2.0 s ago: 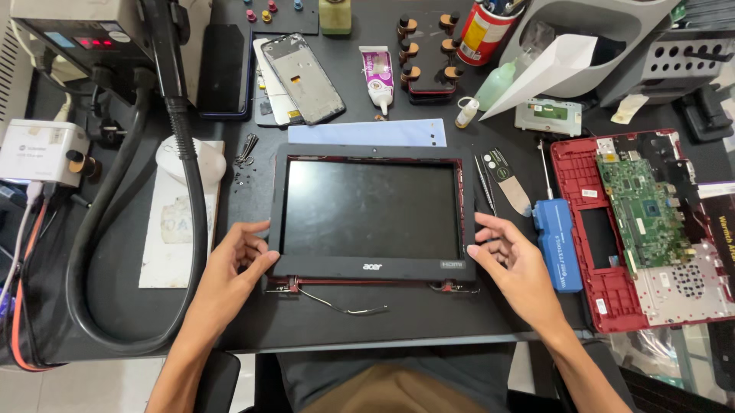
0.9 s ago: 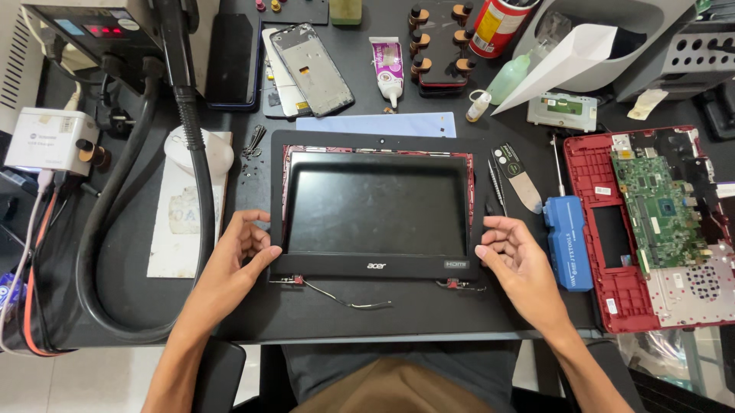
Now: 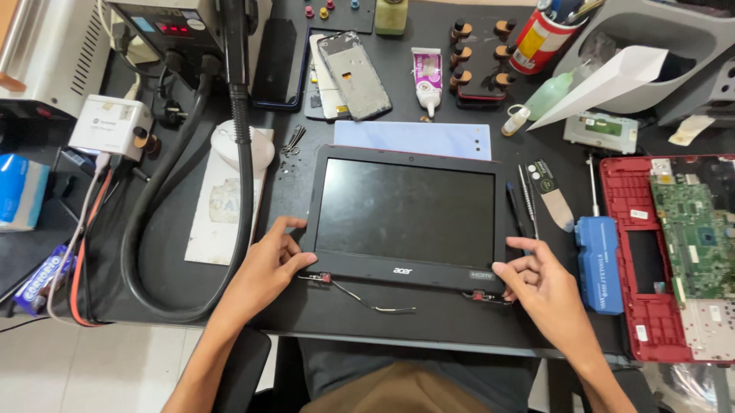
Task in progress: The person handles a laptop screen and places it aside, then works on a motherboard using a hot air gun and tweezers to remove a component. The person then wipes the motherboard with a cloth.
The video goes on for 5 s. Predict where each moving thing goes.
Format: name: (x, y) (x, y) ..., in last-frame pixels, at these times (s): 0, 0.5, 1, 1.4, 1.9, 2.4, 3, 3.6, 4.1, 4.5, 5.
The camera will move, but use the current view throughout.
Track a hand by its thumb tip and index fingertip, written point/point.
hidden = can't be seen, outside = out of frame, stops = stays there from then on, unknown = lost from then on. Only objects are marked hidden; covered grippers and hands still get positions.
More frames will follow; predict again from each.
black Acer laptop screen: (407, 218) (410, 221) (417, 239) (437, 278) (429, 295) (435, 288) (441, 292) (449, 290) (453, 290) (444, 292) (461, 277)
left hand: (310, 257)/(302, 228) (313, 261)/(309, 253) (308, 240)/(319, 236) (326, 242)/(336, 215) (496, 227)/(470, 228) (496, 220)/(483, 225) (466, 224)/(456, 222) (436, 226)/(428, 223) (412, 224)/(403, 221) (459, 226)/(443, 223) (409, 213)/(400, 215)
right hand: (499, 269)/(507, 244) (504, 260)/(495, 258) (538, 236)/(508, 237) (547, 198)/(518, 201) (517, 212)/(491, 224) (538, 228)/(500, 232) (543, 230)/(506, 232) (551, 230)/(516, 229) (556, 229)/(520, 234) (547, 233)/(513, 235) (566, 225)/(530, 230)

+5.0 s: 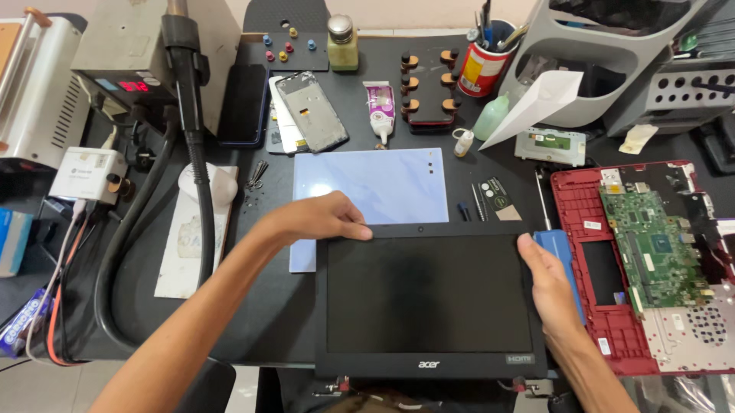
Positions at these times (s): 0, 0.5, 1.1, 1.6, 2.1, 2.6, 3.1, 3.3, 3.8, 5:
black Acer laptop screen: (428, 298) (423, 288) (421, 283) (433, 255) (418, 227) (399, 301) (411, 287) (420, 268) (438, 257) (457, 229)
left hand: (371, 239)/(366, 240) (337, 213)/(342, 222) (325, 238)/(338, 255) (322, 269)/(327, 283) (290, 230)/(310, 223) (315, 240)/(323, 246) (341, 256)/(353, 258) (354, 269)/(363, 268) (360, 281)/(363, 290) (329, 245)/(347, 245)
right hand: (525, 239)/(494, 246) (527, 236)/(497, 240) (528, 232)/(500, 240) (546, 231)/(516, 228) (530, 259)/(507, 242) (475, 293)/(451, 280) (477, 271)/(456, 264) (485, 265)/(465, 248) (501, 264)/(481, 250) (491, 287)/(482, 259)

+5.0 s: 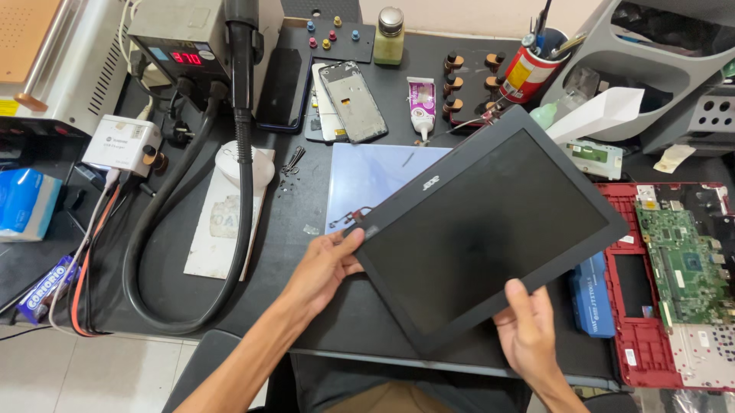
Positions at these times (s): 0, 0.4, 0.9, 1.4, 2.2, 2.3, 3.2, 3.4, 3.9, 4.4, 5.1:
black Acer laptop screen: (488, 227) (500, 216) (462, 225) (388, 263) (435, 264) (440, 264) (578, 263) (622, 271) (665, 282) (649, 272) (666, 247)
green motherboard: (681, 262) (681, 262) (681, 262) (681, 262) (681, 262) (681, 262) outside outside outside (730, 292) (667, 273)
left hand: (360, 232)/(375, 234) (395, 273)/(411, 265) (362, 268)/(376, 262) (296, 261)/(309, 251) (327, 255)/(344, 245) (341, 250)/(358, 240) (499, 192)/(505, 208) (564, 179)/(566, 202) (653, 177)/(639, 205) (684, 184)/(652, 191) (653, 178)/(661, 166)
right hand: (515, 288)/(507, 259) (516, 283)/(509, 259) (561, 285)/(535, 275) (489, 328)/(492, 320) (550, 331)/(560, 312) (605, 318)/(598, 308) outside outside outside (719, 339)/outside (657, 315)/outside

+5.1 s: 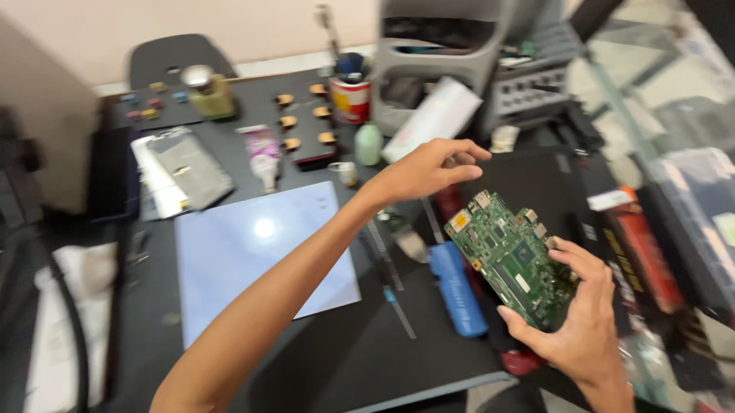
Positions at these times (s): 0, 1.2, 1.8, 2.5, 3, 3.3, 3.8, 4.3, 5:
green motherboard: (513, 258) (248, 269) (251, 274) (239, 278) stops
black hot air gun with hose: outside outside outside outside outside outside (121, 174) (84, 163) (159, 243)
small yellowish flux bottle: (347, 174) (347, 174) (347, 174) (347, 174) (347, 174) (347, 174) (347, 174) (346, 211) (323, 253)
left hand: (476, 175)/(483, 159) (254, 306)/(216, 246) (241, 283)/(214, 245) outside/(28, 189) outside/(21, 201) outside (140, 216)/(125, 184) outside/(51, 168) (187, 216)/(184, 233)
right hand: (505, 308)/(557, 251) (326, 258)/(329, 238) (290, 335)/(284, 326) (311, 332)/(305, 328) (303, 324)/(298, 318) (303, 329)/(298, 322) (339, 198)/(354, 170) (336, 223)/(335, 205) (316, 261)/(315, 246)

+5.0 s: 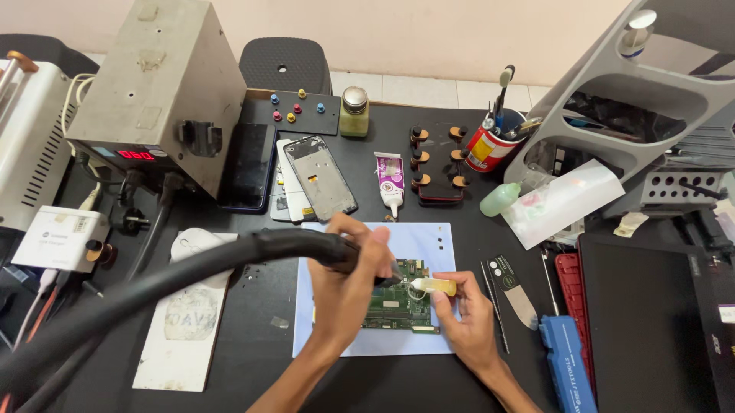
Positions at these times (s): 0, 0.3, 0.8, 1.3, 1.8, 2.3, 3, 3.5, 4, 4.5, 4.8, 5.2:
black hot air gun with hose: (350, 255) (358, 253) (326, 246) (312, 243) (324, 247) (323, 246) (330, 248) (338, 242) (376, 243) (395, 247) (405, 250) (421, 243)
small yellowish flux bottle: (436, 287) (433, 289) (430, 290) (431, 290) (435, 287) (435, 287) (429, 288) (457, 275) (502, 243) (495, 227) stops
metal tweezers: (494, 304) (494, 304) (494, 304) (494, 304) (494, 304) (494, 304) (494, 304) (494, 304) (494, 304) (494, 304) (485, 289) (487, 287)
left hand: (378, 235)/(366, 249) (397, 243)/(381, 250) (323, 213)/(325, 227) (288, 202)/(292, 223) (313, 208)/(314, 230) (310, 205)/(313, 229) (319, 209)/(324, 229) (311, 226)/(318, 213) (359, 237)/(368, 210) (395, 259)/(399, 212) (400, 263)/(402, 217) (421, 251)/(424, 213)
right hand: (436, 295)/(435, 279) (431, 295)/(433, 284) (428, 297)/(431, 283) (429, 297)/(430, 284) (431, 294)/(433, 281) (432, 293)/(433, 280) (428, 295)/(430, 284) (451, 283)/(459, 271) (495, 251)/(504, 236) (478, 276)/(502, 259) (492, 306)/(506, 308) (484, 299)/(501, 288)

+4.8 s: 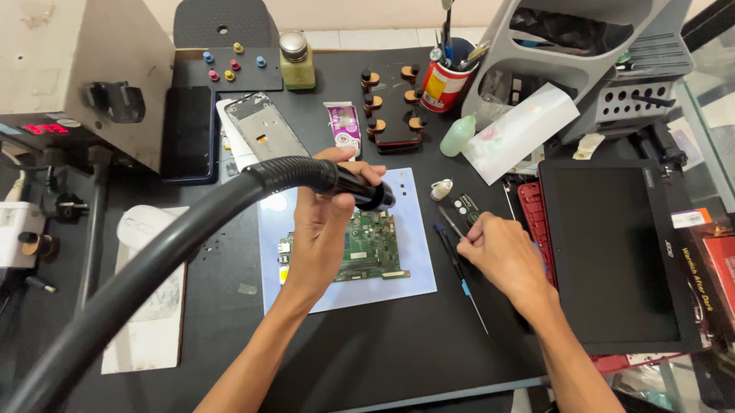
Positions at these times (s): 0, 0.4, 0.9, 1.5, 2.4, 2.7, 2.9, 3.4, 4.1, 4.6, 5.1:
black hot air gun with hose: (356, 187) (375, 180) (380, 170) (371, 164) (379, 164) (369, 158) (368, 156) (373, 162) (315, 128) (312, 138) (318, 168)
metal tweezers: (454, 227) (455, 225) (460, 220) (476, 162) (455, 181) (442, 174) (440, 174) (441, 175) (436, 189) (446, 183) (429, 214)
left hand: (350, 198)/(351, 154) (374, 186)/(375, 149) (382, 175)/(383, 144) (375, 173)/(373, 141) (385, 170)/(387, 141) (372, 165)/(373, 136) (371, 163)/(373, 134) (375, 170)/(378, 141) (323, 137)/(318, 104) (314, 136)/(324, 114) (321, 166)/(333, 150)
right hand: (462, 243)/(476, 243) (454, 237)/(470, 225) (463, 236)/(475, 215) (450, 171)/(466, 157) (447, 183)/(440, 173) (435, 186)/(431, 173) (432, 185)/(436, 173) (431, 185)/(435, 173) (447, 190)/(437, 188) (448, 191)/(450, 182) (416, 221)/(425, 210)

